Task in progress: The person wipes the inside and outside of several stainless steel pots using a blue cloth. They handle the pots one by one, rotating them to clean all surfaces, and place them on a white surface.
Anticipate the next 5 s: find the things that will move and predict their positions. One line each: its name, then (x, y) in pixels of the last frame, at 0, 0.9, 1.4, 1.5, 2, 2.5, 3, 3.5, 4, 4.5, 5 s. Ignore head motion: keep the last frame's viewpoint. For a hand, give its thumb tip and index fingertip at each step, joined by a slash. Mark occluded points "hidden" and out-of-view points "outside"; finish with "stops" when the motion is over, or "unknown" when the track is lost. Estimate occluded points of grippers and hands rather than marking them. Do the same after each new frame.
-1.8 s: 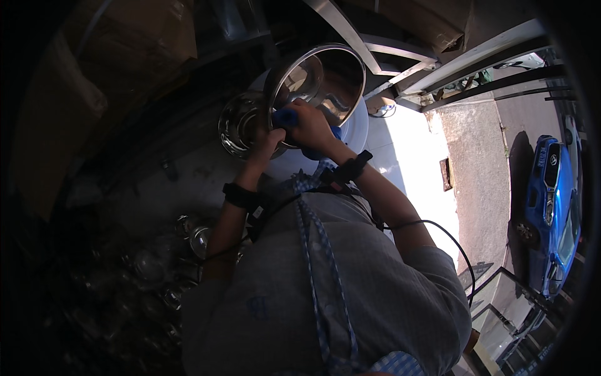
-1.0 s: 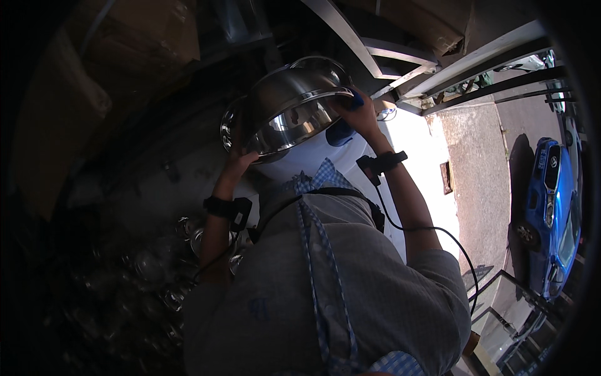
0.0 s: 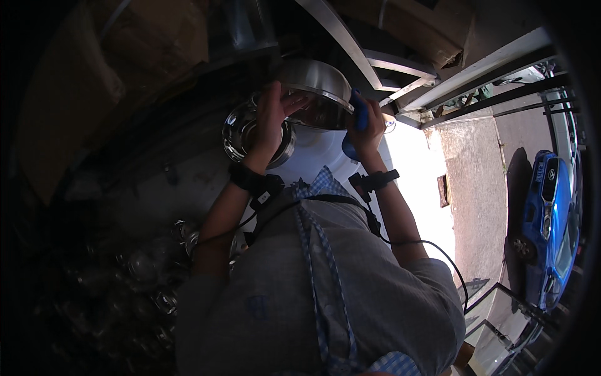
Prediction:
stainless steel pot: (313, 90) (287, 86) (302, 103) (300, 106) (299, 104) (285, 125) (282, 124) (273, 104) (275, 79) (273, 84) (276, 102)
blue cloth: (358, 115) (328, 119) (311, 98) (303, 118) (294, 127) (322, 115) (305, 89) (328, 125) (324, 101) (323, 85) (313, 83)
left hand: (272, 81)/(292, 79) (257, 87)/(271, 78) (280, 94)/(294, 99) (272, 94)/(289, 99) (268, 105)/(276, 109) (248, 116)/(261, 121) (250, 116)/(262, 121) (210, 105)/(232, 95) (218, 92)/(239, 77) (215, 105)/(236, 91) (219, 110)/(238, 102)
right hand: (351, 115)/(357, 93) (327, 135)/(330, 109) (316, 112)/(306, 89) (308, 134)/(296, 112) (294, 137)/(283, 121) (315, 88)/(315, 72) (308, 94)/(303, 71) (328, 75)/(325, 71) (310, 108)/(324, 89) (314, 93)/(318, 70) (311, 92)/(313, 63)

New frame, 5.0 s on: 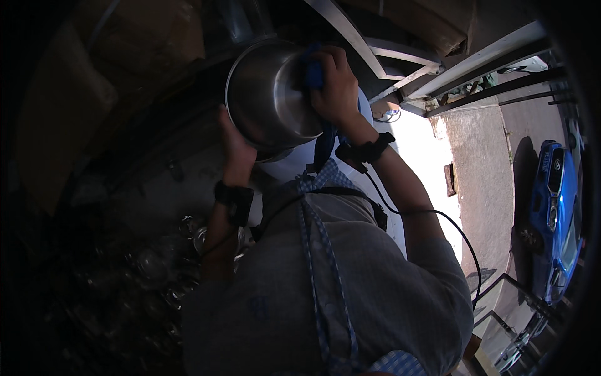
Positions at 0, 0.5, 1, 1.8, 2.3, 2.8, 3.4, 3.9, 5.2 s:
stainless steel pot: (277, 96) (281, 102) (253, 116) (249, 122) (257, 122) (257, 121) (248, 126) stops
stainless steel pot: (334, 78) (334, 78) (334, 78) (334, 78) (334, 78) (312, 76) (307, 68) (294, 63) (307, 78)
blue cloth: (315, 75) (294, 109) (334, 105) (344, 121) (341, 137) (338, 148) (334, 143) (327, 137) (290, 113)
left hand: (219, 106)/(239, 98) (223, 111)/(244, 102) (197, 131)/(218, 118) (270, 141)/(264, 131) (287, 154)/(281, 140) (293, 156)/(287, 140) (293, 130)/(292, 122) (279, 100)/(302, 106) (289, 132)/(286, 108)
right hand: (313, 84)/(313, 54) (295, 126)/(289, 97) (337, 108)/(336, 87) (345, 122)/(343, 101) (331, 126)/(333, 107) (321, 129)/(321, 113) (328, 124)/(326, 117) (334, 131)/(323, 112) (284, 124)/(284, 95)

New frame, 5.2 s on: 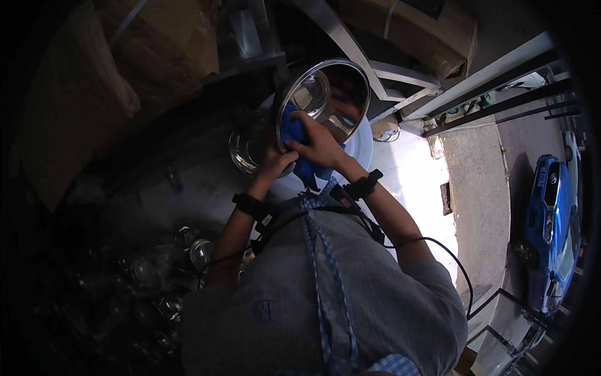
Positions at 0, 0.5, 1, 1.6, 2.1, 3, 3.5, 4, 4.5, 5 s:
blue cloth: (297, 133) (304, 124) (304, 120) (347, 96) (344, 107) (314, 121) (313, 109) (322, 108) (320, 121) (322, 117)
left hand: (294, 152)/(292, 127) (296, 147)/(278, 107) (294, 143)/(279, 110) (283, 146)/(273, 114) (273, 131)/(263, 104) (301, 144)/(301, 140) (293, 148)/(293, 135) (292, 149)/(289, 126) (290, 145)/(285, 158) (286, 145)/(288, 137)
right hand: (291, 144)/(292, 115) (306, 136)/(303, 119) (306, 131)/(304, 115) (350, 110)/(358, 90) (343, 112)/(350, 107) (312, 126)/(315, 102) (320, 121)/(316, 104) (330, 117)/(325, 102) (328, 119)/(322, 104) (334, 130)/(323, 112)

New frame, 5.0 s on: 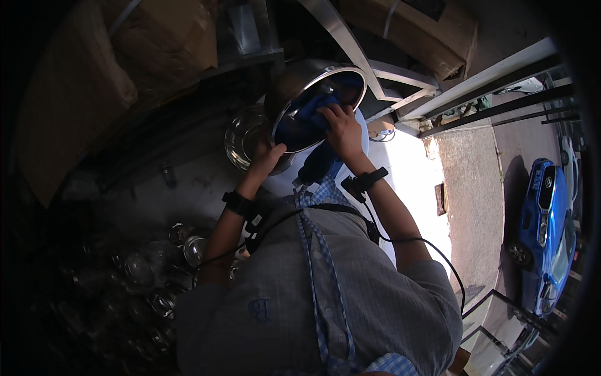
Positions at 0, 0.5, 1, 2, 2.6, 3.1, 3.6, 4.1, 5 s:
stainless steel pot: (316, 104) (307, 100) (323, 78) (315, 101) (326, 99) (314, 105) (324, 90) (314, 76) (328, 103)
blue cloth: (319, 115) (340, 114) (329, 110) (299, 131) (305, 131) (340, 105) (343, 111) (325, 123) (307, 131)
left hand: (283, 141)/(286, 133) (271, 136)/(273, 135) (318, 146)/(308, 113) (289, 148)/(293, 155) (297, 147)/(299, 135) (283, 146)/(280, 157) (282, 136)/(266, 100) (304, 131)/(307, 136) (298, 147)/(287, 123)
right hand: (331, 127)/(321, 109) (339, 113)/(351, 95) (331, 108)/(334, 97) (297, 135)/(293, 113) (306, 135)/(304, 115) (339, 118)/(356, 93) (345, 110)/(351, 99) (326, 116)/(329, 107) (309, 136)/(308, 117)

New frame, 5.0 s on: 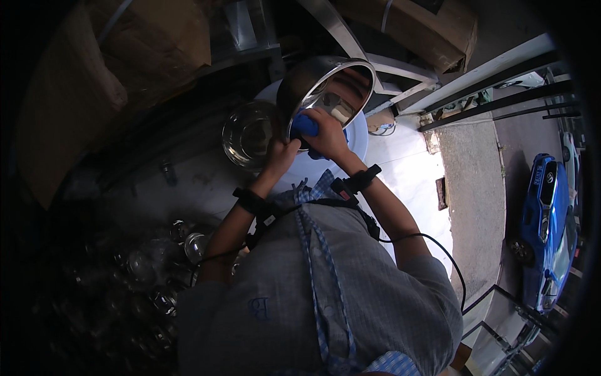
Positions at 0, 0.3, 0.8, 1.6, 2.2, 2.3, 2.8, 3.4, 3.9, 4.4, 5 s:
stainless steel pot: (325, 98) (323, 110) (324, 123) (325, 108) (335, 108) (335, 109) (329, 117) (332, 120) (321, 116) (312, 108) (320, 99)
blue cloth: (304, 126) (313, 118) (345, 99) (326, 112) (311, 124) (308, 107) (335, 104) (312, 121) (332, 101) (300, 125) (300, 143)
left hand: (295, 143)/(285, 118) (296, 145)/(295, 128) (293, 150)/(293, 157) (295, 142)/(297, 148) (301, 142)/(303, 146) (300, 143)/(301, 149) (299, 149)/(301, 156) (299, 151)/(302, 158) (291, 151)/(291, 160) (281, 143)/(284, 150) (293, 128)/(299, 125)
right hand: (306, 131)/(305, 112) (326, 125)/(319, 112) (328, 108)/(312, 98) (328, 112)/(329, 98) (307, 122)/(309, 101) (309, 116)/(314, 96) (326, 100)/(333, 83) (305, 117)/(309, 97) (333, 108)/(338, 94) (308, 126)/(302, 113) (285, 131)/(284, 110)

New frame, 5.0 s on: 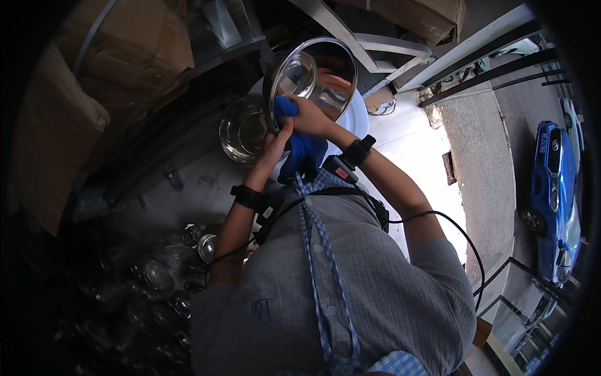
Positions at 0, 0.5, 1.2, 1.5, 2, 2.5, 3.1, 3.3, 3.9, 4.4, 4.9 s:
stainless steel pot: (311, 85) (310, 85) (310, 117) (313, 119) (312, 96) (304, 93) (284, 113) (282, 111) (288, 80) (268, 83) (285, 93)
blue cloth: (297, 132) (295, 116) (337, 99) (356, 101) (291, 123) (291, 116) (338, 96) (331, 95) (334, 84) (310, 105) (291, 104)
left hand: (287, 117)/(293, 113) (286, 119)/(287, 119) (282, 139)/(285, 147) (283, 141)/(284, 149) (278, 130)/(271, 105) (273, 132)/(265, 108) (247, 145)/(245, 130) (246, 138)/(236, 115) (269, 91)/(289, 87) (262, 84)/(274, 70) (247, 102)/(263, 95)
right hand: (280, 122)/(277, 100) (278, 105)/(273, 90) (295, 118)/(283, 116) (314, 95)/(303, 87) (301, 127)/(297, 110) (299, 110)/(292, 97) (330, 88)/(341, 66) (323, 97)/(331, 74) (330, 92)/(338, 73) (307, 119)/(309, 95) (295, 117)/(284, 91)

